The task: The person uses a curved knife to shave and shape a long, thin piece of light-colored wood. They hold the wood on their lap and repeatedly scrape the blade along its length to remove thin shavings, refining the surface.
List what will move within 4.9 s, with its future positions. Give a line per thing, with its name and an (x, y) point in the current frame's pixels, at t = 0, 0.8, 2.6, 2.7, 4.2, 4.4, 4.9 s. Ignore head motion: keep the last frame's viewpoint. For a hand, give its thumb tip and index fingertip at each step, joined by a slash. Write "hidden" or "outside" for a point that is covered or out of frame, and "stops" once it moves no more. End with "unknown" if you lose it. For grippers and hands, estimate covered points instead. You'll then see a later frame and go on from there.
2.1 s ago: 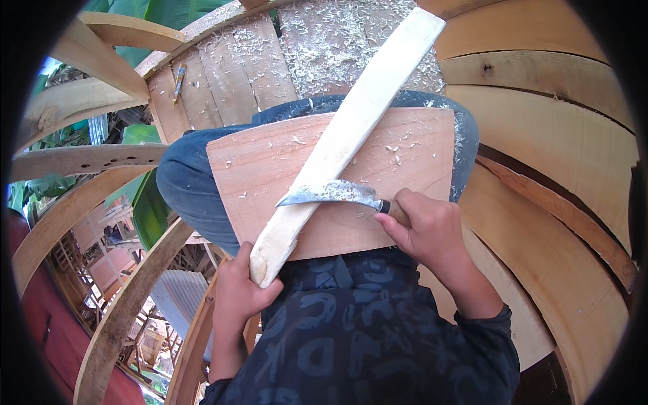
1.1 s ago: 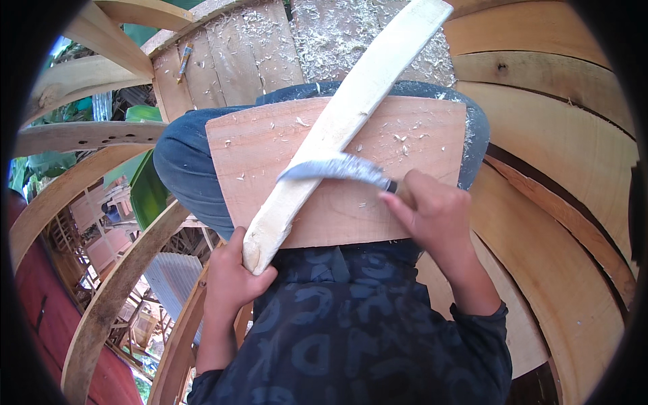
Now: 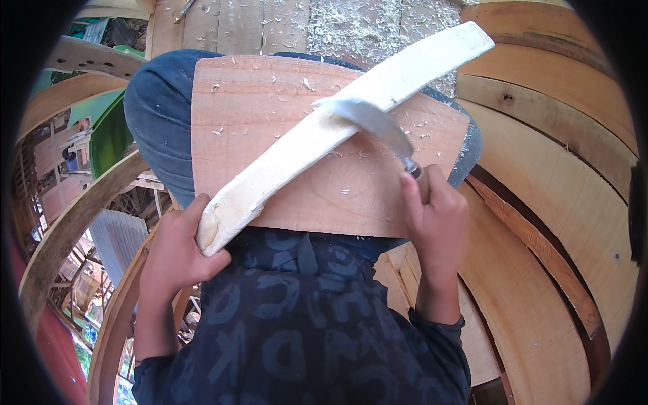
long pale wooden slat: (334, 127) (336, 122) (335, 129) (343, 125) (356, 120) (360, 116) (363, 121)
curved knife with dark handle: (383, 126) (333, 164) (408, 110) (328, 161) (387, 116) (436, 97) (376, 130)
left hand: (219, 252)/(212, 221) (224, 232)/(200, 216) (232, 233)/(217, 216) (230, 233)/(217, 215) (236, 233)/(222, 213) (235, 233)/(223, 212) (237, 233)/(230, 208)
right hand: (392, 178)/(422, 197) (366, 197)/(388, 190) (398, 161)/(416, 178) (378, 174)/(400, 186) (396, 155)/(422, 171) (438, 128)/(460, 151) (407, 148)/(431, 168)

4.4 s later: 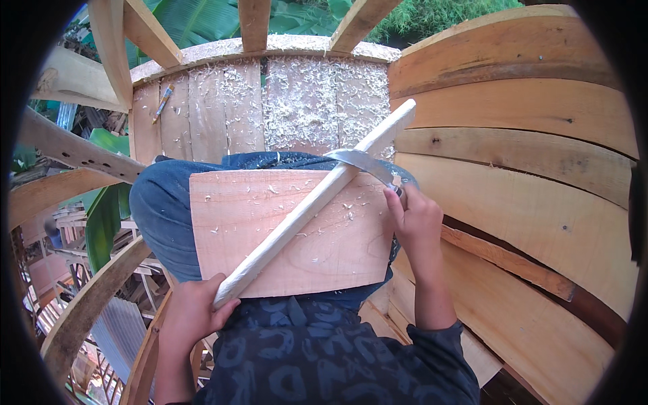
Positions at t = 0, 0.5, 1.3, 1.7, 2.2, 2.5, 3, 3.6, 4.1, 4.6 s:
long pale wooden slat: (318, 197) (320, 201) (314, 202) (312, 203) (310, 201) (308, 198) (308, 199) (308, 193) (306, 192) (311, 181)
curved knife with dark handle: (374, 167) (332, 207) (342, 189) (328, 203) (354, 170) (359, 163) (351, 161) (320, 181) (350, 150) (382, 131)
left hand: (237, 304)/(224, 289) (239, 304)/(229, 285) (238, 304)/(233, 280) (239, 305)/(233, 279) (238, 304)/(234, 275) (240, 304)/(235, 274) (239, 304)/(234, 275) (241, 301)/(237, 274) (237, 296)/(231, 268) (237, 294)/(230, 266)
right hand: (379, 193)/(402, 204) (358, 215)/(380, 226) (357, 212)/(378, 226) (345, 218)/(371, 226) (364, 195)/(382, 212) (366, 189)/(386, 210) (363, 185)/(384, 203) (340, 200)/(366, 211) (365, 171)/(384, 188) (392, 152)/(400, 173)

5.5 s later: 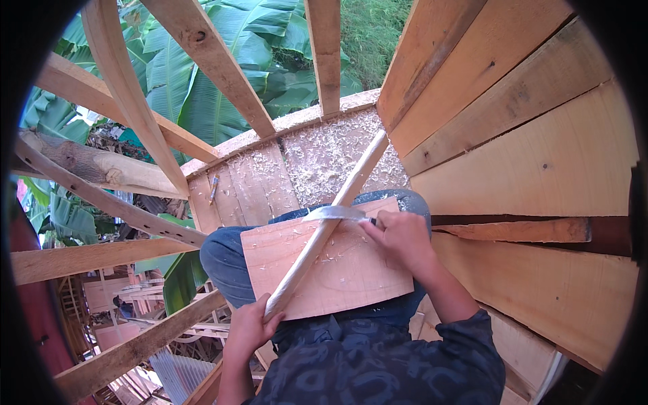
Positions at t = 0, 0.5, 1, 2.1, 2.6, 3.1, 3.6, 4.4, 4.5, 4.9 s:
curved knife with dark handle: (347, 214) (338, 224) (345, 218) (343, 232) (376, 168) (396, 143) (403, 144) (369, 206) (372, 198) (397, 170)
left hand: (284, 315)/(273, 299) (288, 312)/(277, 298) (291, 313)/(280, 300) (298, 313)/(288, 302) (297, 312)/(288, 298) (296, 311)/(287, 298) (296, 311)/(286, 299) (286, 315)/(285, 299) (286, 314)/(285, 298) (287, 315)/(284, 304)
right hand: (360, 230)/(382, 233) (352, 236)/(376, 240) (359, 227)/(383, 233) (359, 234)/(384, 237) (381, 196)/(404, 203) (402, 161)/(422, 178) (409, 162)/(424, 178) (371, 216)/(396, 216) (372, 210)/(397, 209) (398, 187)/(418, 200)

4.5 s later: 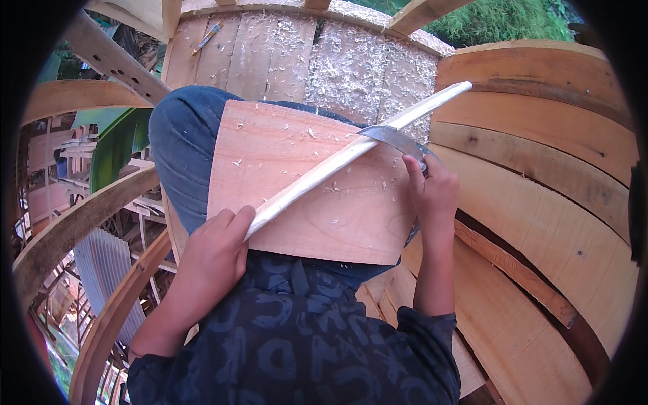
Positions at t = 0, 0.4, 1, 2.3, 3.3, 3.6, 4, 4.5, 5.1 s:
long pale wooden slat: (349, 153) (348, 154) (346, 148) (317, 173) (319, 179) (318, 175) (315, 178) (326, 172) (327, 172)
curved knife with dark handle: (403, 143) (445, 133) (409, 129) (305, 206) (357, 155) (406, 108) (340, 168) (454, 116) (414, 135)
left hand: (240, 238)/(248, 217) (240, 240)/(242, 224) (243, 241)/(244, 219) (256, 272)/(273, 233) (284, 268)/(291, 258) (285, 271)/(286, 257) (279, 267)/(264, 245) (277, 266)/(252, 243) (276, 264)/(251, 231)
right hand: (399, 155)/(419, 169) (441, 151)/(444, 174) (398, 145)/(418, 162) (331, 223)/(345, 222) (392, 166)/(399, 165) (427, 133)/(432, 137) (380, 181)/(386, 178) (464, 147)/(468, 155) (436, 156)/(443, 159)

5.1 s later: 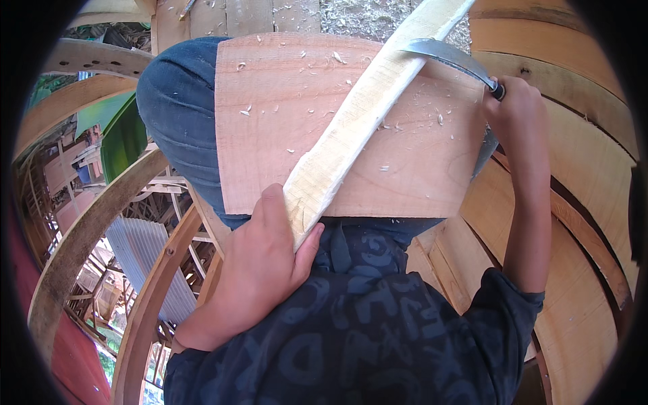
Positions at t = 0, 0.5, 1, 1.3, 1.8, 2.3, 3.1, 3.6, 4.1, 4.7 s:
long pale wooden slat: (366, 107) (361, 107) (357, 111) (362, 108) (355, 106) (349, 110) (351, 108) (361, 93) (368, 95) (360, 99)
curved knife with dark handle: (461, 61) (423, 90) (416, 80) (499, 37) (436, 47) (421, 52) (390, 80) (396, 73) (420, 74) (404, 90)
left hand: (315, 228)/(280, 192) (311, 228)/(281, 190) (306, 235)/(276, 202) (306, 234)/(276, 204) (304, 238)/(284, 203) (304, 238)/(282, 206) (307, 235)/(285, 205) (308, 233)/(283, 205) (304, 230)/(268, 196) (305, 229)/(271, 193)
right hand: (490, 85)/(497, 90) (461, 96)/(466, 96) (465, 98)/(470, 100) (510, 68)/(517, 78) (482, 65)/(485, 67) (464, 76)/(469, 78) (441, 85)/(448, 85) (443, 97)/(448, 95) (463, 98)/(471, 104) (459, 111)/(468, 115)

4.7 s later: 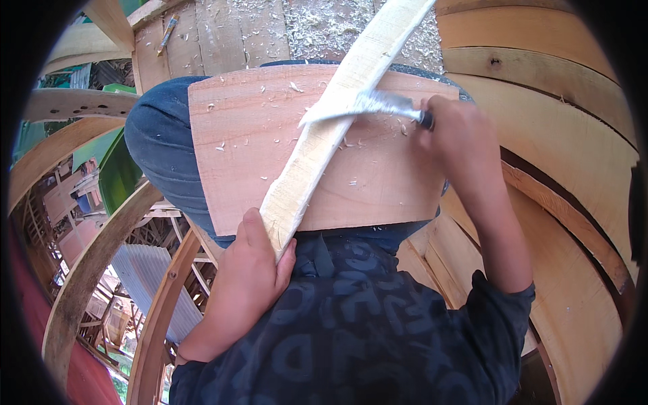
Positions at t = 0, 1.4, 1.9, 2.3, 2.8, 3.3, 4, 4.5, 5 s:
long pale wooden slat: (332, 117) (328, 123) (325, 119) (325, 116) (320, 102) (320, 94) (318, 96) (323, 102) (321, 107)
curved knife with dark handle: (375, 103) (377, 99) (399, 44) (380, 50) (349, 66) (390, 42) (371, 51) (329, 106) (397, 60)
left hand: (291, 245)/(257, 214) (287, 248)/(262, 221) (283, 253)/(262, 220) (284, 251)/(267, 220) (264, 252)/(266, 222) (263, 245)/(268, 222) (259, 242)/(267, 225) (252, 251)/(265, 233) (246, 268)/(264, 252)
right hand: (431, 117)/(441, 120) (429, 104)/(436, 108) (441, 73)/(448, 77) (434, 71)/(444, 78) (382, 114)/(398, 106) (415, 75)/(433, 90) (401, 73)/(423, 79) (365, 130)/(389, 124) (426, 89)/(447, 104)

